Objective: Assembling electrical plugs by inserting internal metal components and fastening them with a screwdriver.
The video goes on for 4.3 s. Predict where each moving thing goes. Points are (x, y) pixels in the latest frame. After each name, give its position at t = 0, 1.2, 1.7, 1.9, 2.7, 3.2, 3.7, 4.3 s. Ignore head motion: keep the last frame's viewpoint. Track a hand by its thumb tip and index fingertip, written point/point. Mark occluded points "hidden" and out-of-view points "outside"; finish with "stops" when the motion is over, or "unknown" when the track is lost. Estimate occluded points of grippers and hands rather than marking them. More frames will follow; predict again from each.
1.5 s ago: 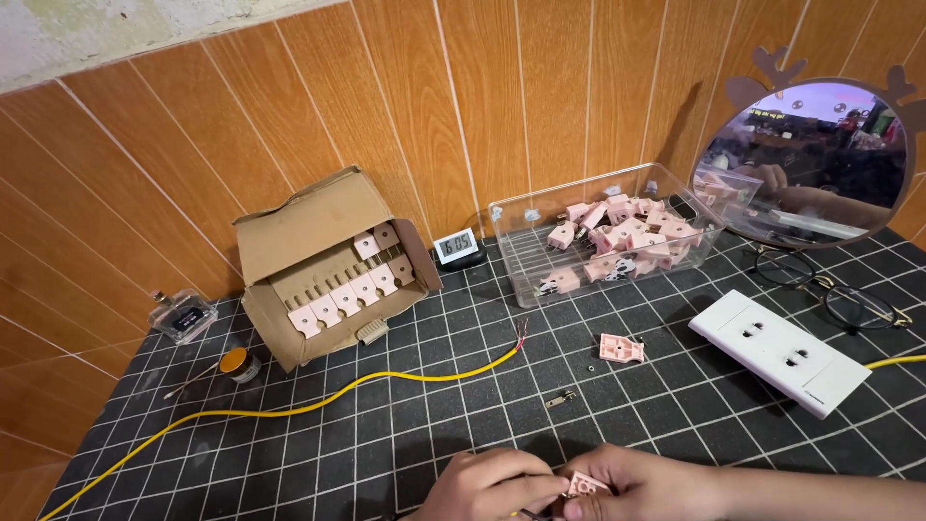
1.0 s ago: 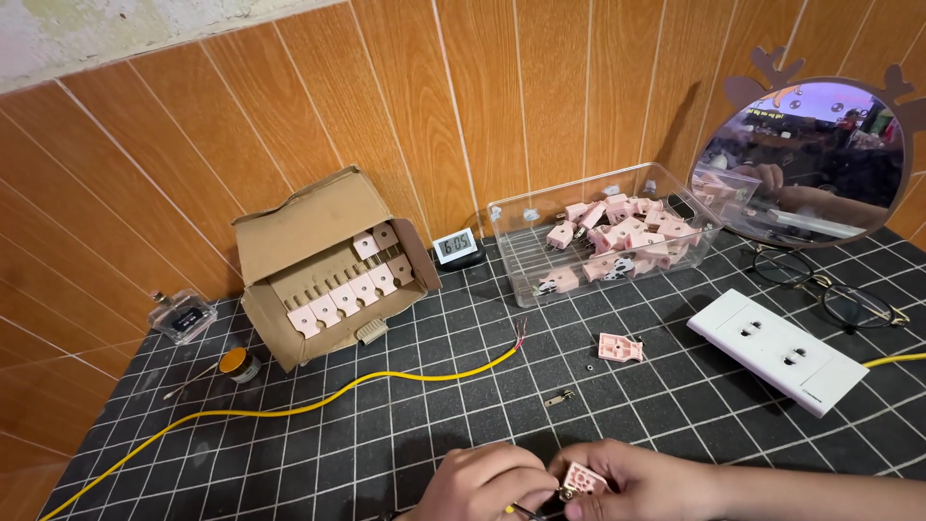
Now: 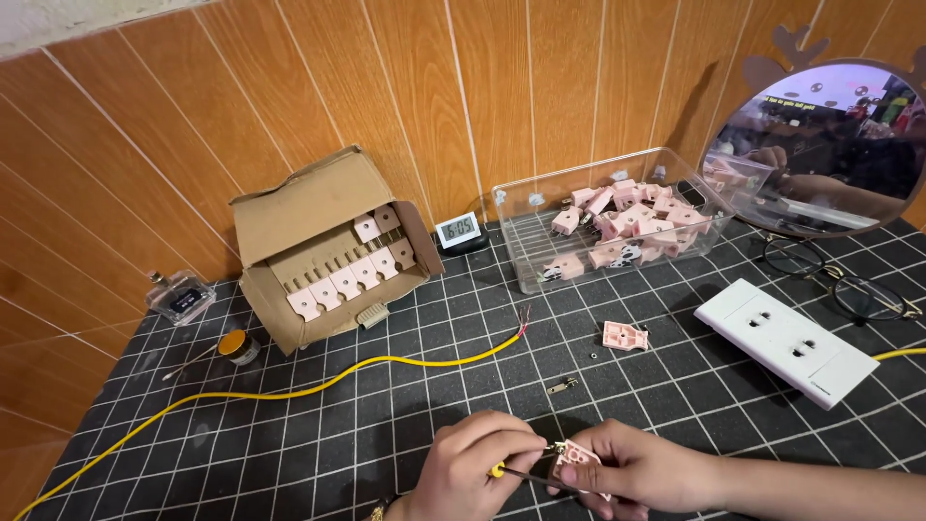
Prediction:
yellow and blue screwdriver: (499, 470) (513, 482) (525, 487) (526, 489) (526, 488) (525, 489) (523, 488) (476, 410)
metal plug prong: (554, 447) (564, 465) (564, 466) (564, 466) (561, 461) (559, 462) (559, 461) (549, 457)
left hand: (538, 447)/(541, 441) (535, 460)/(548, 461) (515, 462)/(550, 468) (516, 463)/(550, 466) (509, 460)/(546, 460) (508, 461)/(544, 463) (514, 461)/(545, 464) (496, 413)/(517, 398)
right hand: (560, 474)/(571, 492) (557, 483)/(576, 503) (557, 486)/(582, 508) (558, 486)/(561, 512) (557, 481)/(579, 498) (558, 478)/(579, 501) (558, 477)/(580, 501) (559, 470)/(555, 500)

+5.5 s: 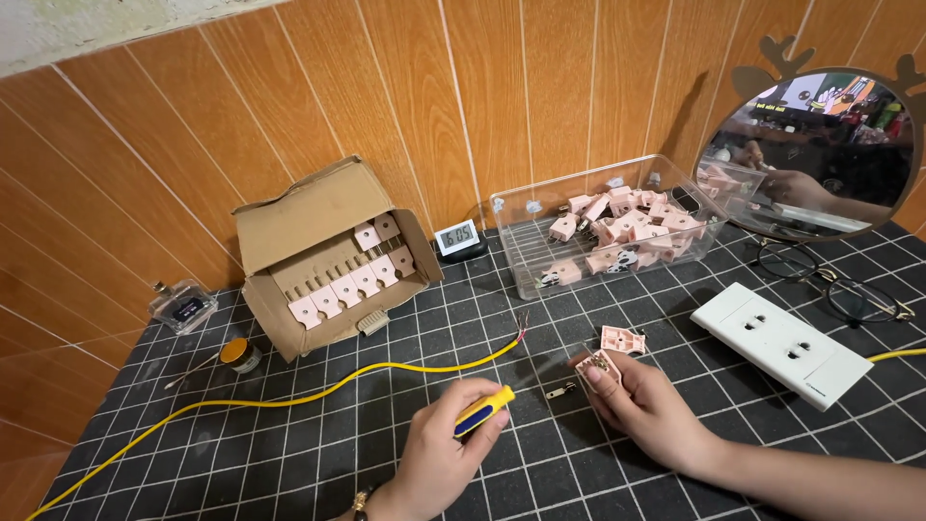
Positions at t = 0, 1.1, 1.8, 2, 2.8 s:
yellow and blue screwdriver: (489, 407) (512, 421) (537, 400) stops
left hand: (506, 414)/(496, 388) (524, 423)/(517, 411) (558, 416)/(533, 380) (552, 418)/(533, 394) (540, 438)/(545, 403)
right hand: (588, 373)/(563, 376) (578, 385)/(559, 375) (576, 388)/(564, 389) (574, 388)/(567, 397) (574, 388)/(574, 404)

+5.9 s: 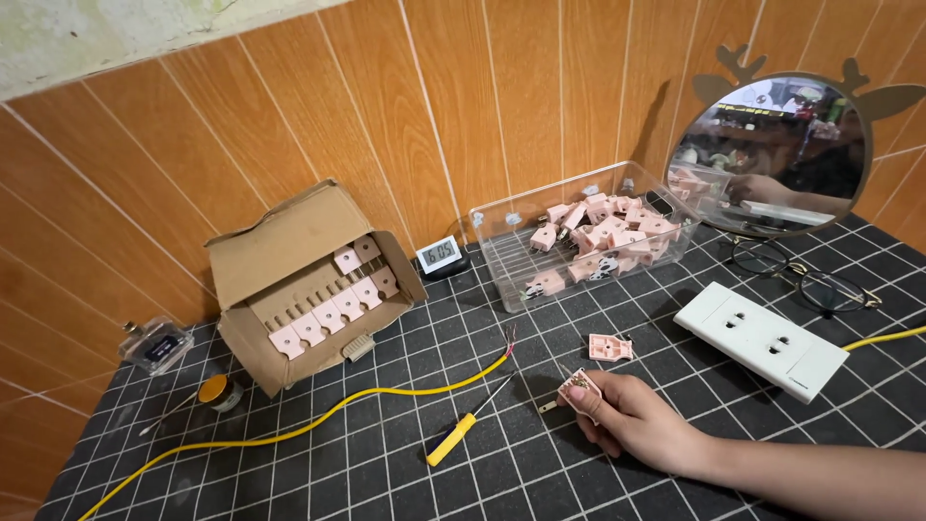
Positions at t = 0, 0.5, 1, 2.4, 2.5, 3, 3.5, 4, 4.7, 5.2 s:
pink plug body half: (580, 391) (579, 382) (588, 373) (572, 452) (573, 457) (575, 463) (576, 452) (593, 370) (579, 387) (577, 389)
yellow and blue screwdriver: (456, 434) (456, 434) (456, 434) (456, 434) (456, 434) (456, 434) (456, 434) (478, 406) (483, 435) (490, 444)
metal plug prong: (570, 376) (569, 369) (580, 360) (552, 432) (552, 437) (552, 443) (554, 431) (583, 354) (571, 370) (569, 374)
metal plug prong: (548, 405) (548, 405) (548, 405) (555, 457) (557, 462) (555, 462) (549, 447) (575, 362) (561, 376) (560, 380)
right hand: (570, 390)/(569, 417) (569, 382)/(560, 409) (578, 370)/(580, 400) (565, 442)/(566, 473) (564, 447)/(566, 480) (561, 463)/(580, 489) (562, 454)/(564, 480) (588, 365)/(582, 385) (575, 390)/(560, 404) (571, 395)/(559, 407)

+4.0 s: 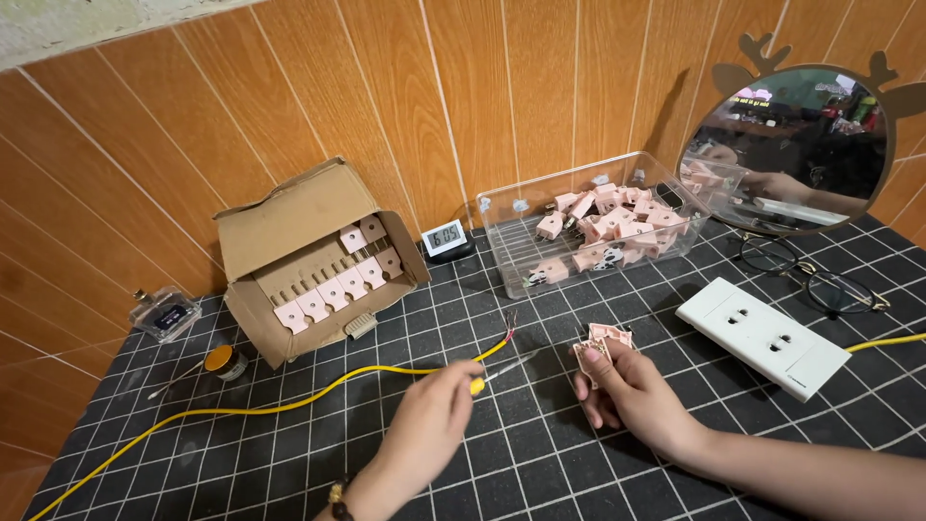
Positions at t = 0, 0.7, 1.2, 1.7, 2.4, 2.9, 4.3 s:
pink plug body half: (592, 356) (577, 372) (575, 373) (571, 383) (572, 386) (596, 336) (582, 384)
pink plug cover half: (612, 336) (612, 336) (612, 336) (612, 336) (612, 336) hidden (557, 451)
yellow and blue screwdriver: (476, 385) (478, 410) (486, 418) (505, 433) (509, 432) (500, 396) (446, 412)
metal plug prong: (583, 340) (570, 355) (567, 359) (561, 366) (562, 367) hidden (578, 362)
metal plug prong: (574, 347) (560, 360) (559, 364) (552, 372) (553, 372) hidden (564, 369)
left hand: (470, 398)/(480, 374) (496, 413)/(494, 388) (502, 420)/(500, 402) (513, 453)/(523, 422) (529, 446)/(510, 409) (509, 419)/(512, 397) (559, 500)/(559, 452)
right hand: (587, 351)/(580, 370) (572, 374)/(557, 388) (568, 379)/(556, 390) (564, 391)/(559, 410) (564, 391)/(562, 417) (589, 345)/(580, 360) (575, 386)/(562, 403)

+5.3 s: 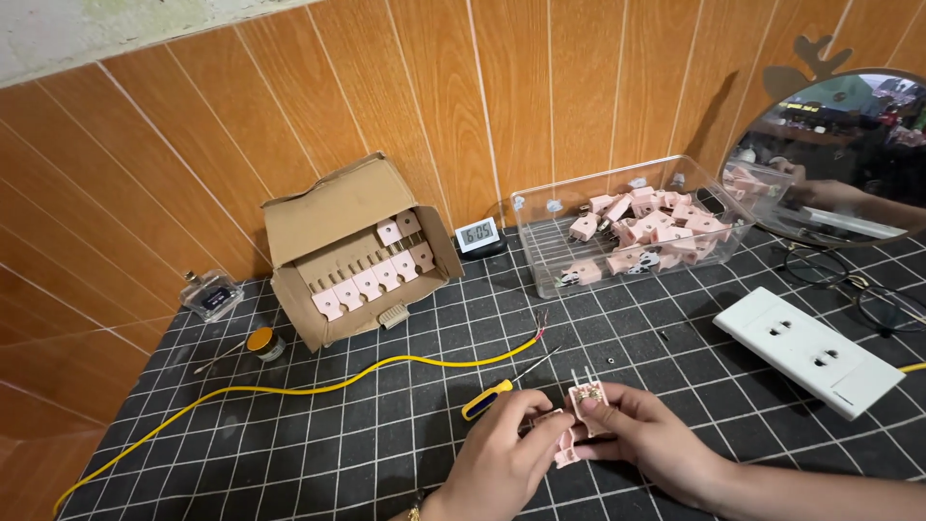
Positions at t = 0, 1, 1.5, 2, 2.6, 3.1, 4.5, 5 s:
pink plug body half: (589, 404) (595, 397) (596, 397) (596, 401) (577, 433) (621, 334) (620, 376) (603, 386)
pink plug cover half: (561, 441) (552, 421) (563, 434) (554, 413) (571, 434) (618, 332) (618, 375) (603, 386)
left hand: (559, 433)/(568, 417) (565, 442)/(556, 388) (573, 469)/(573, 432) (568, 442)/(553, 401) (586, 461)/(572, 423) (566, 445)/(556, 387) (562, 449)/(570, 415) (581, 481)/(585, 475)
right hand: (585, 404)/(568, 409) (591, 400)/(566, 400) (590, 395)/(569, 402) (589, 399)/(567, 402) (595, 418)/(556, 416) (619, 353)/(615, 346) (619, 367)/(585, 379) (605, 378)/(585, 389)

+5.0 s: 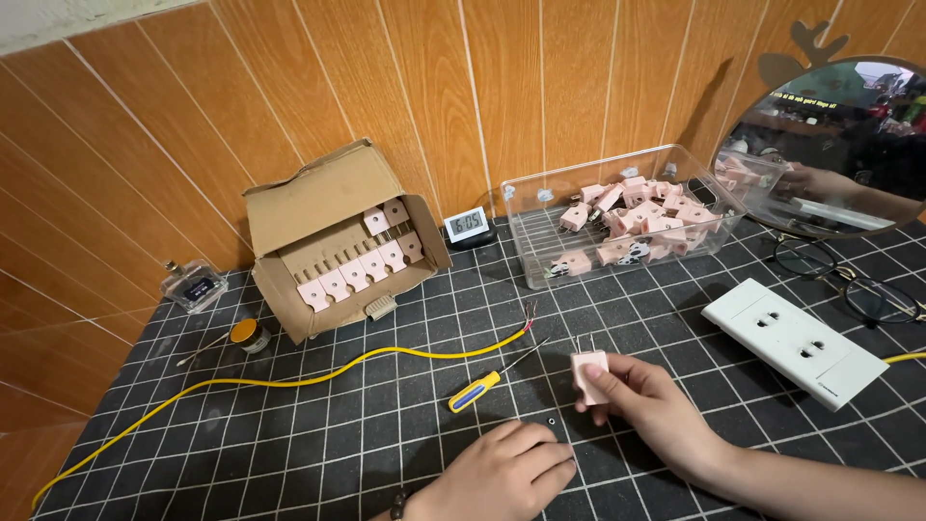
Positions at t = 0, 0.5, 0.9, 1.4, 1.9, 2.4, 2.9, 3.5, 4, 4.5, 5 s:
pink plug body half: (590, 376) (571, 386) (558, 415) (550, 416) (519, 393) (527, 403) (547, 427) (550, 427) (574, 385) (573, 367) (578, 365)
pink plug cover half: (590, 376) (571, 385) (556, 413) (549, 416) (519, 393) (527, 403) (547, 427) (549, 427) (574, 385) (573, 367) (578, 365)
yellow and blue screwdriver: (477, 388) (477, 388) (477, 388) (477, 388) (477, 388) (477, 388) (477, 388) (477, 388) (475, 381) (465, 356) (472, 389)
small dark screw: hidden hidden hidden hidden hidden hidden hidden hidden (575, 391) (572, 369) (576, 368)
left hand: (567, 471)/(570, 465) (550, 450)/(545, 458) (551, 430)/(549, 425) (553, 433)/(537, 394) (516, 400)/(481, 341) (522, 409)/(491, 346) (543, 436)/(514, 363) (547, 441)/(527, 372) (517, 403)/(510, 357) (482, 373)/(484, 360) (500, 412)/(502, 385)
right hand: (592, 369)/(573, 379) (571, 413)/(557, 390) (558, 451)/(542, 423) (555, 452)/(534, 425) (568, 441)/(534, 398) (568, 442)/(548, 423) (575, 408)/(577, 399) (567, 419)/(560, 443) (574, 413)/(569, 392) (576, 381)/(572, 370) (579, 389)/(576, 374)

